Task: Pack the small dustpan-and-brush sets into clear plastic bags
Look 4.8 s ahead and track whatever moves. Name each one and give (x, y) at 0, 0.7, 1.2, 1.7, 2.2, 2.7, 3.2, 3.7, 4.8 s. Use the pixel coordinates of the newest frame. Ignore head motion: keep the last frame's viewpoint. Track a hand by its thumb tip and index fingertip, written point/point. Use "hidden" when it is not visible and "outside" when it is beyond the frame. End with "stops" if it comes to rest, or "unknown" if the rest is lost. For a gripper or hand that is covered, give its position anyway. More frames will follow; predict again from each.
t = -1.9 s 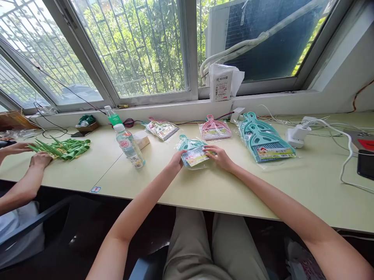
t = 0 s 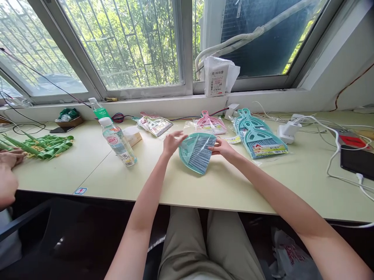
teal dustpan: (196, 152) (204, 138) (207, 152) (198, 146) (191, 152) (198, 156) (211, 162) (210, 167) (193, 140)
teal hand brush: (198, 152) (205, 139) (208, 154) (240, 142) (222, 149) (234, 148) (211, 160) (209, 164) (194, 140)
clear plastic bag: (196, 146) (156, 145) stops
colorful paper label card: (233, 140) (233, 140) (233, 140) (233, 140) (233, 140) (233, 140) (233, 140) (233, 140) (225, 126)
left hand: (186, 135)/(183, 132) (188, 133)/(190, 133) (201, 140)/(202, 139) (185, 137)/(189, 138) (180, 143)/(178, 145) (186, 146)/(185, 151) (210, 152)/(206, 151) (209, 150)/(206, 154) (187, 136)/(186, 136)
right hand: (206, 147)/(206, 141) (215, 140)/(216, 135) (209, 144)/(208, 144) (231, 126)/(225, 138) (220, 144)/(228, 144) (226, 139)/(230, 140) (211, 142)/(211, 140) (205, 150)/(211, 152) (229, 128)/(227, 120)

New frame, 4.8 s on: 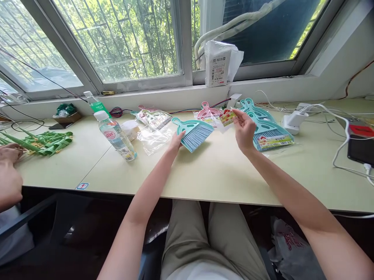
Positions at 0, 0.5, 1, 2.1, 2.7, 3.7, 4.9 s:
teal dustpan: (193, 133) (201, 133) (200, 128) (201, 139) (203, 129) stops
teal hand brush: (194, 133) (201, 131) (200, 127) (200, 138) (202, 128) stops
clear plastic bag: (155, 140) (155, 140) (155, 140) (167, 131) (180, 117) (185, 109) (169, 110)
colorful paper label card: (227, 117) (203, 139) (206, 134) (206, 140) (209, 135) (208, 137) (207, 139)
left hand: (187, 129)/(186, 130) (197, 132)/(194, 129) (201, 135)/(191, 122) (176, 134)/(181, 125) (172, 123)/(160, 125) (193, 129)/(196, 118) (193, 127)/(191, 110)
right hand: (231, 119)/(229, 111) (200, 146)/(195, 135) (207, 136)/(208, 130) (207, 142)/(209, 137) (207, 137)/(209, 135) stops

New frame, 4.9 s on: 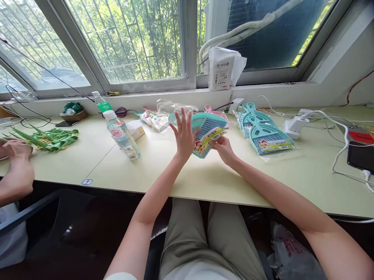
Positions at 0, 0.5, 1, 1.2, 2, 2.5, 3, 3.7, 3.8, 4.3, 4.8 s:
teal dustpan: (206, 131) (207, 124) (224, 111) (237, 96) (215, 124) (218, 125) (223, 123) (214, 126) (209, 127) (211, 131) (214, 136)
teal hand brush: (206, 129) (208, 121) (224, 110) (238, 95) (215, 123) (218, 124) (223, 122) (214, 125) (209, 126) (211, 130) (214, 135)
clear plastic bag: (174, 111) (205, 114) (226, 104) (243, 88) (218, 122) (222, 122) (225, 121) (218, 126) (212, 127) (214, 131) (216, 134)
colorful paper label card: (209, 140) (223, 135) (233, 124) (244, 113) (220, 132) (224, 133) (229, 130) (223, 129) (217, 131) (217, 137) (213, 131)
left hand: (195, 128)/(195, 112) (218, 135)/(224, 125) (212, 120)/(217, 117) (220, 127)/(224, 126) (213, 132)/(209, 130) (204, 125)/(211, 124) (218, 132)/(213, 130) (215, 136)/(209, 136) (210, 135)/(204, 135) (207, 133)/(204, 131) (209, 140)/(206, 131)
right hand: (207, 140)/(208, 136) (213, 135)/(216, 132) (226, 123)/(227, 121) (236, 117)/(236, 115) (219, 135)/(220, 131) (220, 131)/(222, 126) (226, 127)/(227, 125) (219, 126)/(218, 127) (221, 126)/(218, 128) (224, 138)/(223, 128) (220, 137)/(224, 132)

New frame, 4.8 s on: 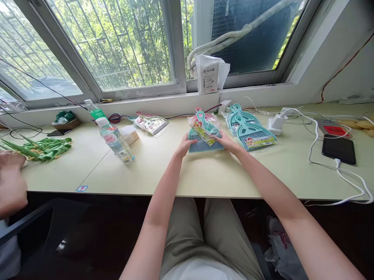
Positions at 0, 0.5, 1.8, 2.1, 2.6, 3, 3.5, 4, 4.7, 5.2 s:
teal dustpan: (204, 137) (203, 138) (197, 139) (198, 139) (200, 139) (189, 135) (193, 132) (194, 132) (189, 137) (193, 138)
teal hand brush: (204, 136) (203, 138) (197, 138) (198, 138) (200, 138) (189, 135) (193, 131) (194, 131) (189, 136) (193, 137)
clear plastic bag: (204, 135) (203, 136) (197, 138) (198, 138) (200, 139) (189, 135) (193, 132) (194, 132) (189, 137) (193, 138)
colorful paper label card: (203, 132) (203, 134) (198, 143) (196, 144) (197, 141) (195, 140) (192, 138) hidden hidden (193, 138)
left hand: (199, 141)/(197, 133) (199, 139)/(196, 135) (194, 141)/(194, 138) (194, 140)/(194, 138) (187, 130)/(197, 135) (191, 139)/(192, 138) (190, 135)/(189, 136) (193, 139)/(192, 138) (181, 132)/(191, 138) (181, 134)/(186, 136)
right hand: (210, 138)/(214, 133) (211, 144)/(212, 129) (206, 147)/(204, 148) (208, 150)/(191, 146) (205, 147)/(193, 140) (197, 142)/(187, 134) (195, 145)/(189, 142) (200, 142)/(189, 139) (204, 141)/(194, 138) (200, 146)/(191, 143)

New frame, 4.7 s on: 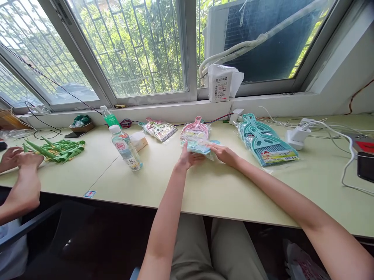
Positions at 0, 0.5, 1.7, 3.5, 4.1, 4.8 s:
teal dustpan: (200, 148) (204, 149) (206, 147) (195, 118) (217, 126) (217, 126)
teal hand brush: (200, 147) (204, 148) (206, 147) (195, 117) (217, 125) (217, 125)
clear plastic bag: (200, 148) (205, 149) (206, 148) (195, 119) (217, 126) (217, 126)
colorful paper label card: hidden (204, 149) (208, 150) (192, 123) (217, 131) (217, 131)
light green dustpan: (161, 131) (161, 131) (161, 131) (161, 131) (161, 131) (185, 137)
light green hand brush: (161, 131) (161, 131) (161, 131) (161, 131) (161, 131) (185, 136)
clear plastic bag: (161, 131) (161, 131) (161, 131) (161, 131) (161, 131) (185, 138)
colorful paper label card: (163, 132) (163, 132) (163, 132) (163, 132) (163, 132) (186, 140)
left hand: (191, 142)/(202, 148) (191, 143)/(196, 145) (201, 154)/(202, 151) (186, 127)/(182, 119) (202, 128)/(193, 125) unknown
right hand: (215, 151)/(204, 148) (211, 157)/(201, 153) (218, 147)/(216, 149) (206, 127)/(208, 121) (208, 136)/(204, 128) (199, 155)/(191, 147)

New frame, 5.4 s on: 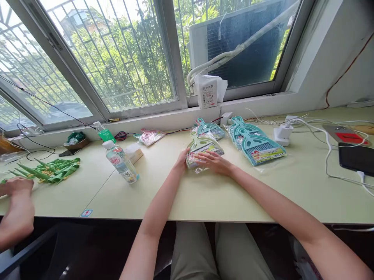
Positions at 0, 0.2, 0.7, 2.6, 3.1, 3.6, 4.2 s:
light green dustpan: (204, 149) (191, 145) (205, 148) (195, 162) (182, 168) (189, 165) (216, 166)
light green hand brush: (204, 148) (191, 145) (205, 148) hidden (223, 160) (230, 160) (217, 163)
clear plastic bag: (204, 150) (192, 146) (205, 148) (160, 151) stops
colorful paper label card: (203, 152) (191, 147) (207, 152) hidden (218, 155) stops
left hand: (189, 147)/(194, 147) (183, 147)/(184, 147) (191, 150)/(198, 154) (185, 149)/(185, 156) (179, 156)/(175, 159) (178, 159)/(174, 163) (200, 166)/(202, 166)
right hand: (206, 163)/(196, 163) (200, 163)/(198, 160) (209, 149)/(214, 146) unknown

